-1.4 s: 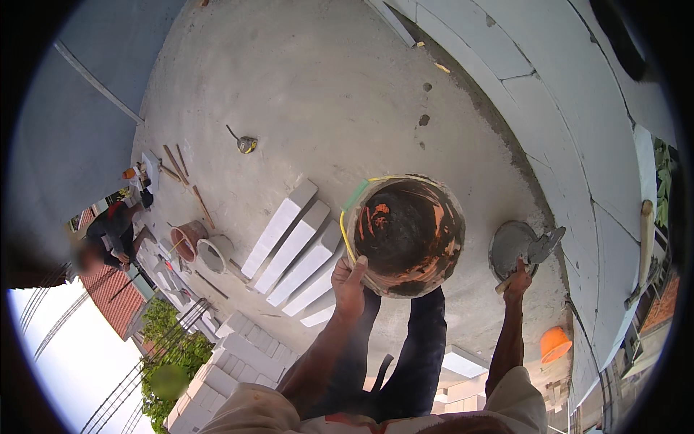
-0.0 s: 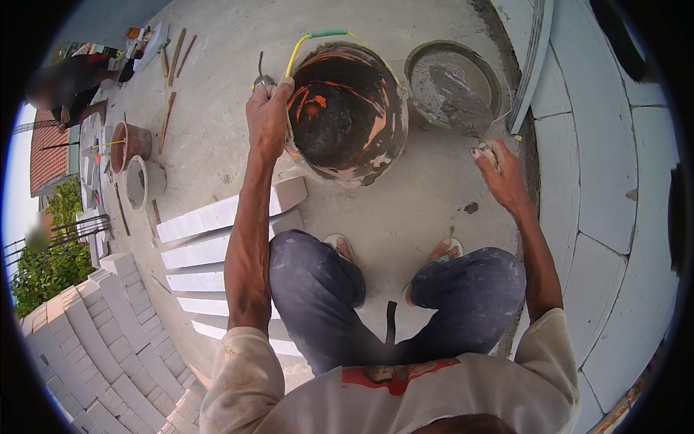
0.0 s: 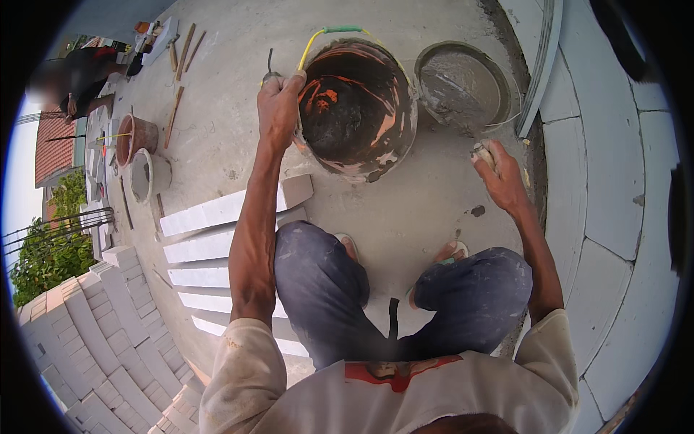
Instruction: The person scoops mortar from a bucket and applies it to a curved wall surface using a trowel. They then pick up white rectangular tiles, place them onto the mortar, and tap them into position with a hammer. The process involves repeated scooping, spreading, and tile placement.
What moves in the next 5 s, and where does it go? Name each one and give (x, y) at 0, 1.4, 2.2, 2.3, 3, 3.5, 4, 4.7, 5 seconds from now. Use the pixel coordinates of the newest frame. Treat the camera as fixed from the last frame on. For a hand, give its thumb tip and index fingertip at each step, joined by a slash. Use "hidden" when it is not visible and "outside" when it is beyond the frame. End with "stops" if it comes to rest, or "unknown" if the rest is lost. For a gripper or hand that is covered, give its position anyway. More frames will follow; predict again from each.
orange bucket with yellow handle: (354, 110) (370, 132) (373, 142) (375, 144) (370, 115) (349, 110) (348, 115) (346, 112) (346, 109)
metal trowel with wooden handle: (464, 114) (369, 98) (377, 132) (369, 141) (356, 146) (457, 88) (476, 87) (499, 67) (505, 104)
left hand: (298, 75)/(294, 91) (358, 78)/(339, 88) (365, 93)/(342, 101) (372, 97)/(352, 105) (322, 71)/(312, 83) (299, 68)/(294, 83) (302, 71)/(294, 87) (295, 74)/(287, 92) (294, 68)/(289, 85)
right hand: (471, 157)/(477, 148) (392, 134)/(396, 125) (397, 166)/(396, 156) (389, 171)/(385, 161) (375, 172)/(369, 171) (484, 131)/(484, 131) (502, 122)/(507, 116) (491, 85)/(487, 79) (488, 104)/(480, 93)

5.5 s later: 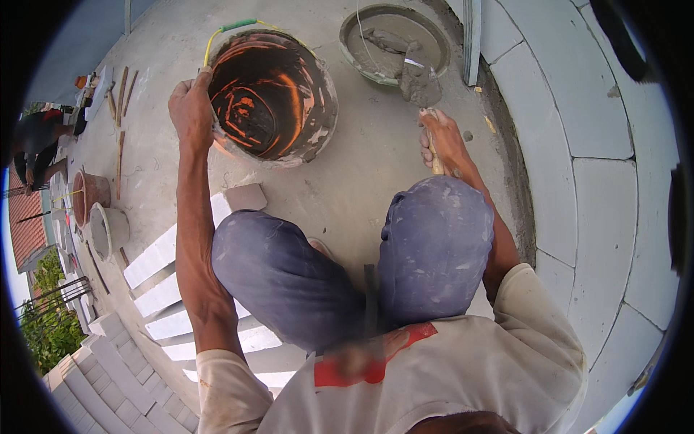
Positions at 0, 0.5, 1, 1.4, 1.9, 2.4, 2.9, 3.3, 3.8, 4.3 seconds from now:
orange bucket with yellow handle: (271, 98) (275, 99) (273, 101) (272, 106) (277, 113) (284, 118) (289, 110) (280, 105) (275, 102) (287, 114)
metal trowel with wooden handle: (421, 89) (447, 59) (440, 153) (273, 98) (295, 79) (291, 164) (287, 135) (422, 64) (370, 109) (322, 107)
left hand: (208, 70)/(209, 86) (216, 66)/(213, 87) (211, 71)/(211, 89) (225, 56)/(225, 69) (244, 55)/(241, 64) (246, 75)/(243, 69) (249, 65)/(245, 73) (225, 57)/(228, 67) (232, 50)/(230, 63) (257, 62)/(256, 60)
right hand: (424, 114)/(420, 127) (439, 102)/(448, 92) (450, 190)/(456, 172) (340, 95)/(319, 82) (325, 89)/(332, 87) (316, 163)/(322, 177) (334, 132)/(308, 155) (426, 113)/(432, 88) (411, 148)/(412, 126) (347, 122)/(352, 115)

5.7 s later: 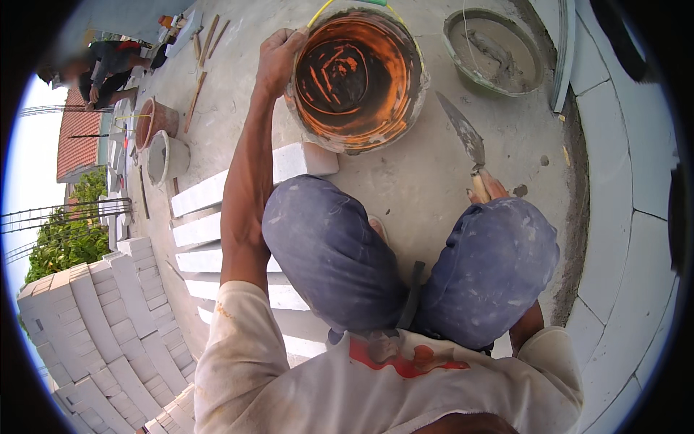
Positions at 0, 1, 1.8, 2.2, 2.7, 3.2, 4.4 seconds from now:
orange bucket with yellow handle: (357, 81) (363, 92) (366, 88) (368, 90) (370, 88) (384, 82) (380, 63)
metal trowel with wooden handle: (467, 138) (376, 101) (368, 66) (384, 103) (384, 63) (385, 51) (352, 92)
left hand: (304, 32)/(304, 44) (339, 38)/(330, 49) (340, 37)/(331, 41) (340, 36)/(328, 49) (342, 34)/(327, 49) (355, 34)/(332, 49) (301, 29)/(297, 50)
right hand: (469, 185)/(473, 162) (407, 116)/(396, 103) (405, 102)/(396, 87) (414, 122)/(410, 111) (407, 104)/(411, 101) (411, 89)/(412, 78) (389, 131)/(372, 116)

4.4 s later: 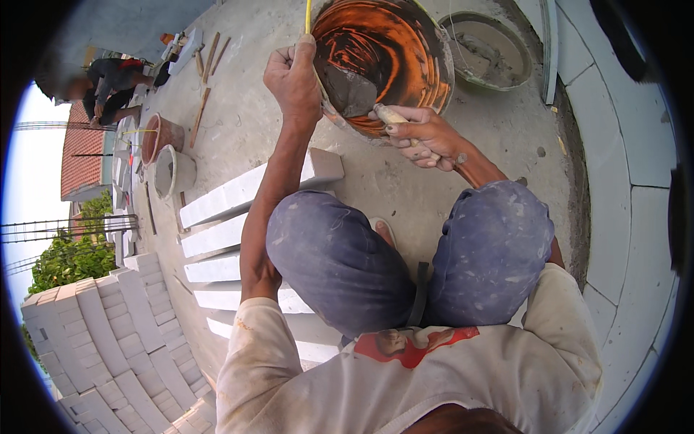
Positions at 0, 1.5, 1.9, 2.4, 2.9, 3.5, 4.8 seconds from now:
orange bucket with yellow handle: (380, 67) (355, 89) (368, 92) (372, 86) (376, 92) (372, 73) (306, 69)
metal trowel with wooden handle: (356, 95) (361, 99) (384, 94) (381, 100) (386, 92) (359, 102) (512, 144)
left hand: (306, 39)/(303, 58) (313, 56)/(304, 71) (341, 49)/(327, 64) (344, 48)/(331, 64) (346, 53)/(334, 68) (304, 43)/(301, 53) (260, 104)/(264, 94)
right hand: (392, 130)/(375, 119) (392, 119)/(388, 108) (416, 118)/(412, 108) (415, 124)/(409, 112) (407, 128)/(403, 123) (396, 134)/(381, 115) (508, 196)/(516, 176)

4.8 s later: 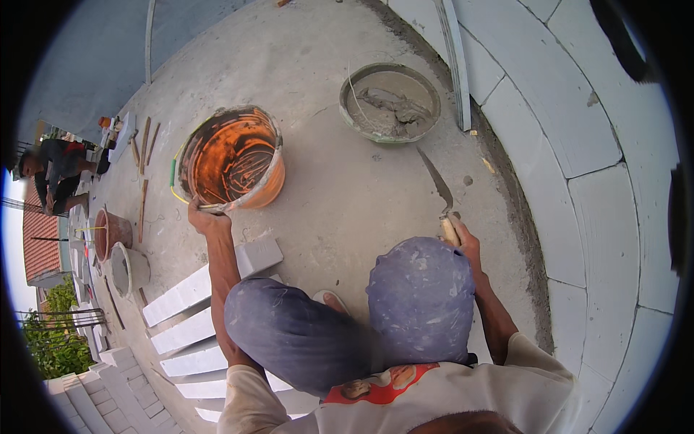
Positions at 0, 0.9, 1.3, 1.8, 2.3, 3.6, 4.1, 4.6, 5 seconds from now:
orange bucket with yellow handle: (231, 159) (262, 142) stops
metal trowel with wooden handle: (439, 187) (439, 179) (514, 198) hidden hidden hidden outside outside hidden
left hand: (196, 196)/(198, 185) (226, 177)/(235, 171) (249, 245)/(243, 239) (232, 376)/(241, 374) (106, 194)/(136, 208) unknown
right hand: (445, 237)/(449, 216) (444, 226)/(450, 225) (543, 279)/(544, 261) unknown

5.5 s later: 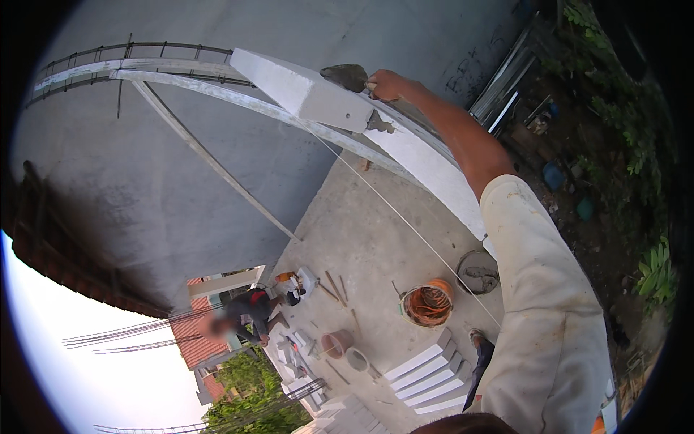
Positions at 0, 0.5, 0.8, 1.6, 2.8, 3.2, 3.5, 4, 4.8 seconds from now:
metal trowel with wooden handle: (348, 78) (449, 138) (572, 254) (577, 262) (487, 276) (485, 274) (485, 288) (558, 320) (467, 219)
left hand: (444, 390)/(447, 389) (437, 398)/(439, 396) (429, 392)/(429, 389) (439, 366)/(439, 361) (456, 365)/(446, 361) (458, 366)/(449, 362) (457, 363)/(448, 360) (451, 347)/(445, 347) (449, 346)/(444, 346)
right hand: (375, 99)/(371, 93) (488, 171)/(478, 158) (587, 280)/(585, 270) (598, 307)/(595, 294) (496, 288)/(503, 282) (490, 285)/(495, 284) (485, 305)/(486, 306) (512, 330)/(524, 319) (460, 257)/(473, 247)

